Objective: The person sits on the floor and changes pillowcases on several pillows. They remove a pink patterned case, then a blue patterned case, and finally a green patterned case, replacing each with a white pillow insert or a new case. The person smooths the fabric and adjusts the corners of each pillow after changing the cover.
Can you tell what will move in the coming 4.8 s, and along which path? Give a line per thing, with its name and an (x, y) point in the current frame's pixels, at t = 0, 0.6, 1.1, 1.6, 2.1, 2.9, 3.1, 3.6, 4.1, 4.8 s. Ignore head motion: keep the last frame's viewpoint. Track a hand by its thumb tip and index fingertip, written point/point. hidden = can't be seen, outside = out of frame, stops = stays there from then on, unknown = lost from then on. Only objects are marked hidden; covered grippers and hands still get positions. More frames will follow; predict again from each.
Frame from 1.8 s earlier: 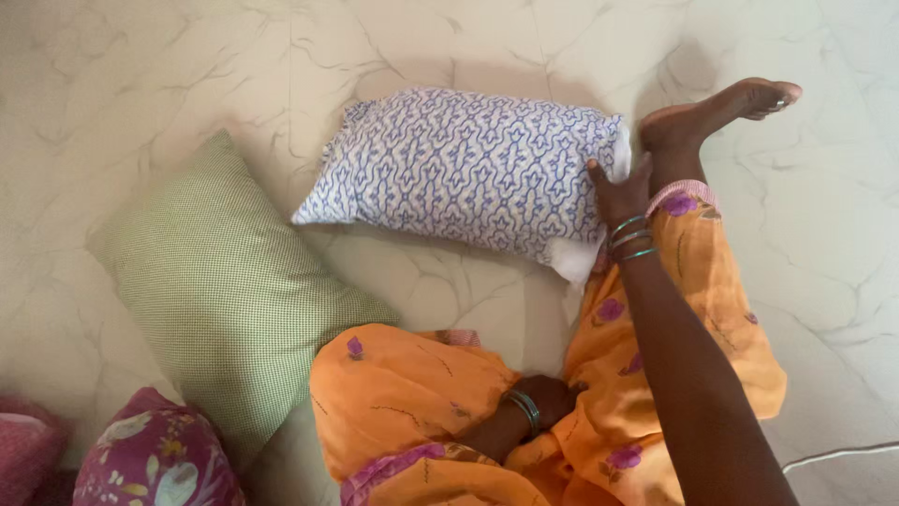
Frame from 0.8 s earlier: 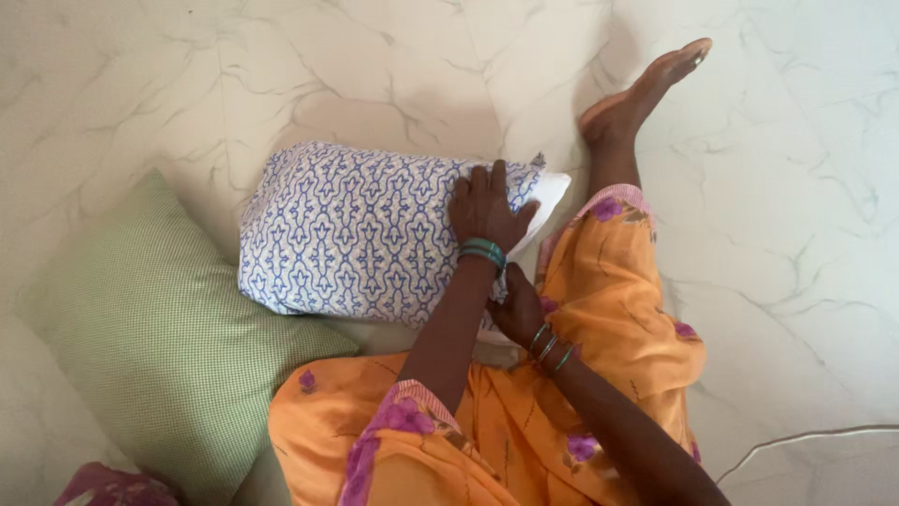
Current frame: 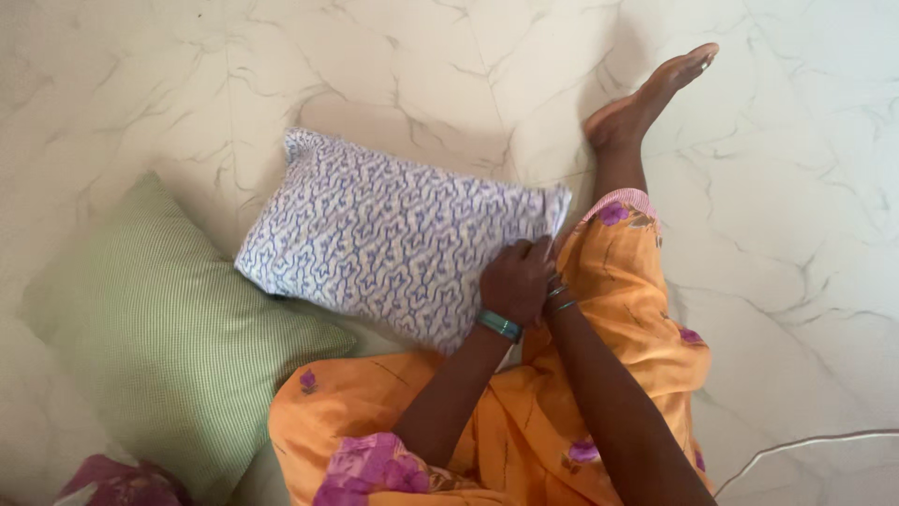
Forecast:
blue and white patterned pillow: (402, 236) (403, 243) (425, 290) (406, 261) (371, 251) (410, 230) (382, 248) (383, 256) (374, 256) (394, 252)
left hand: (552, 268)/(547, 243) (457, 312)/(453, 311) (522, 395)/(516, 396) (340, 307)/(325, 318) (250, 253)/(238, 254) (371, 269)/(332, 255) (476, 218)/(451, 196) (448, 198)/(445, 190) (549, 245)/(547, 240) (565, 364)/(554, 360)
right hand: (518, 231)/(527, 213) (507, 244)/(514, 230) (496, 267)/(497, 252) (557, 272)/(532, 259) (608, 225)/(631, 186) (498, 250)/(526, 193) (466, 290)/(499, 234) (487, 223)/(515, 183) (504, 254)/(509, 237) (527, 232)/(523, 231)

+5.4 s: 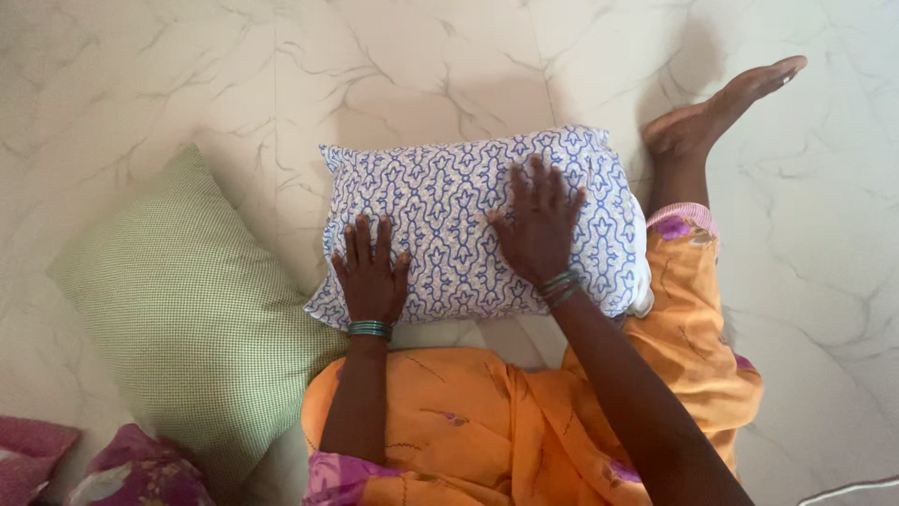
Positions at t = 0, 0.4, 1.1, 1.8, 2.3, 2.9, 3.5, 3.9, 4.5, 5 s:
blue and white patterned pillow: (480, 228) (449, 250) (449, 250) (449, 250) (451, 228) (443, 253) (429, 269) (434, 264) (461, 256) (498, 241)
left hand: (406, 255)/(384, 221) (459, 243)/(427, 205) (438, 246)/(389, 209) (434, 241)/(387, 208) (583, 331)/(555, 325) (555, 358)/(535, 372) (564, 380)/(559, 373) (404, 252)/(360, 228) (356, 248)/(307, 249) (207, 250)/(218, 233)
right hand: (494, 214)/(517, 170) (445, 246)/(455, 199) (506, 204)/(544, 163) (582, 211)/(610, 194) (594, 229)/(588, 230) (553, 311)/(559, 262) (557, 311)/(543, 288) (561, 262)/(573, 234) (562, 255)/(606, 225) (684, 186)/(685, 138)

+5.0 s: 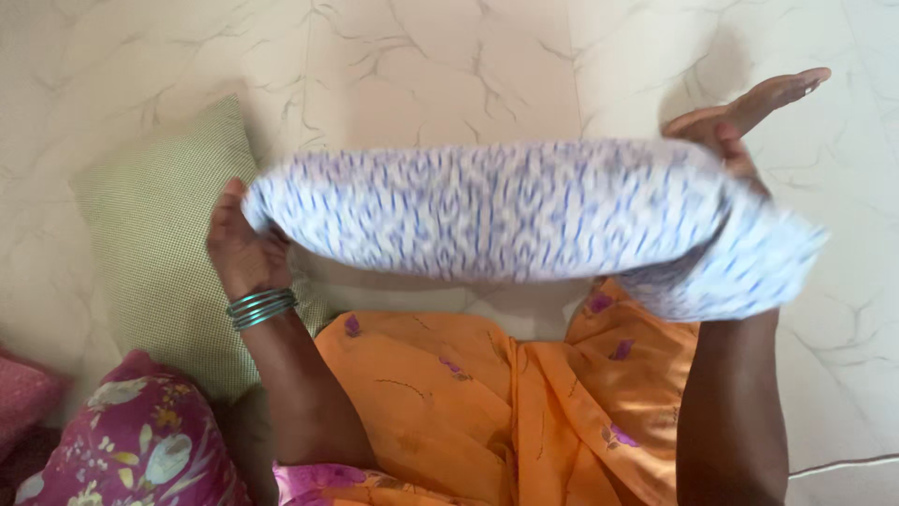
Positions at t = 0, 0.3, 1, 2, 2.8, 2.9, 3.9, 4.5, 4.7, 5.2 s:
blue and white patterned pillow: (513, 214) (490, 225) (491, 226) (489, 227) (489, 227) (489, 227) (481, 226) (485, 185) (492, 247) (498, 236)
left hand: (229, 198)/(239, 184) (368, 192)/(330, 184) (356, 214)/(330, 209) (441, 230)/(414, 194) (443, 231)/(409, 193) (444, 230)/(409, 193) (390, 221)/(342, 200) (257, 178)/(225, 157) (376, 180)/(341, 156) (426, 235)/(403, 201)
right hand: (700, 172)/(705, 127) (695, 187)/(677, 187) (661, 210)/(684, 187) (601, 169)/(629, 154) (607, 231)/(644, 217) (602, 226)/(643, 210) (593, 240)/(640, 225) (722, 157)/(723, 120) (642, 177)/(659, 148) (429, 234)/(446, 189)

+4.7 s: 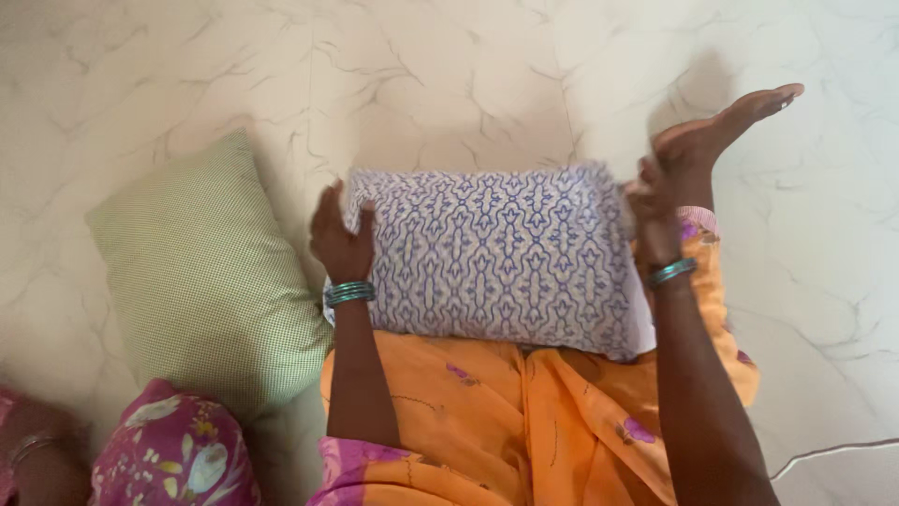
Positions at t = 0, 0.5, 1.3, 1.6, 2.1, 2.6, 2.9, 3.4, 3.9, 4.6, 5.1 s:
left hand: (372, 199)/(336, 178) (423, 249)/(399, 217) (418, 240)/(389, 212) (412, 239)/(378, 216) (409, 240)/(375, 217) (411, 238)/(375, 216) (413, 238)/(375, 216) (408, 241)/(373, 219) stops
right hand: (629, 181)/(642, 152) (426, 248)/(440, 203) (541, 212)/(579, 181) (466, 248)/(490, 202) (591, 226)/(628, 206) (505, 282)/(539, 245) (539, 270)/(577, 237) stops

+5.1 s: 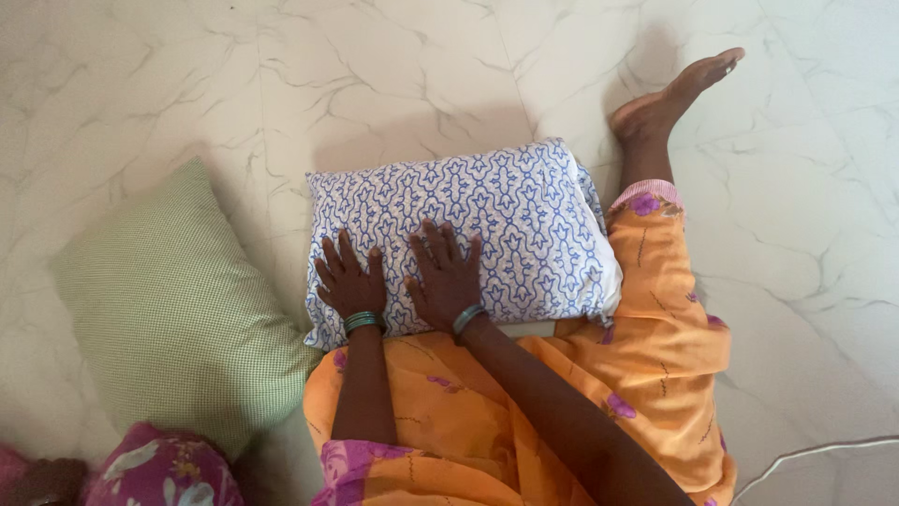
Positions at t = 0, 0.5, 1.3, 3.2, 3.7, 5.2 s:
blue and white patterned pillow: (458, 242) (458, 242) (458, 242) (872, 181) (828, 309) (842, 361)
green checked pillow: (180, 306) (180, 306) (180, 306) (180, 306) (179, 296) (298, 236)
left hand: (378, 251)/(342, 234) (379, 251)/(342, 233) (377, 250)/(339, 234) (329, 261)/(296, 260) (248, 351)/(237, 396) (311, 269)/(267, 281)
right hand: (409, 280)/(416, 237) (503, 207)/(533, 174) (416, 208)/(431, 168) outside (887, 332)/outside (525, 268)/(528, 253)

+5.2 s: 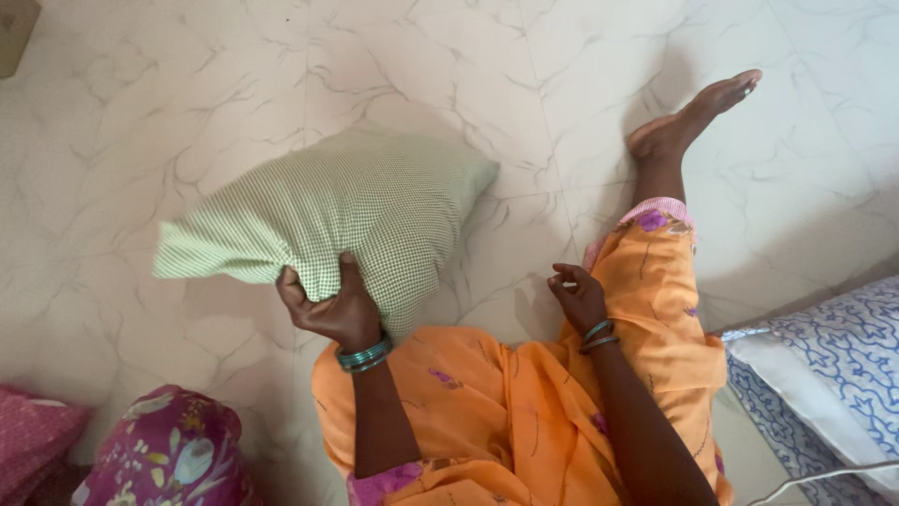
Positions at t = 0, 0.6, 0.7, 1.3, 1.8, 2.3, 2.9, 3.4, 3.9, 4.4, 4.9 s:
green checked pillow: (344, 222) (478, 234) (480, 239) (474, 251) stops
left hand: (352, 253)/(313, 259) (560, 295)/(558, 269) (514, 269)/(509, 246) (453, 283)/(444, 286) (447, 266)/(426, 232) (462, 255)/(435, 224) (440, 201)/(406, 177) (378, 237)/(341, 224) (435, 246)/(408, 218) stops
right hand: (552, 281)/(555, 267) (628, 265)/(594, 255) (625, 261)/(596, 252) (596, 250)/(608, 236) (467, 258)/(478, 220) (500, 239)/(529, 206) (498, 242)/(525, 207) (501, 238)/(527, 203) (461, 283)/(488, 243) (536, 256)/(585, 232) (471, 213)/(496, 175)

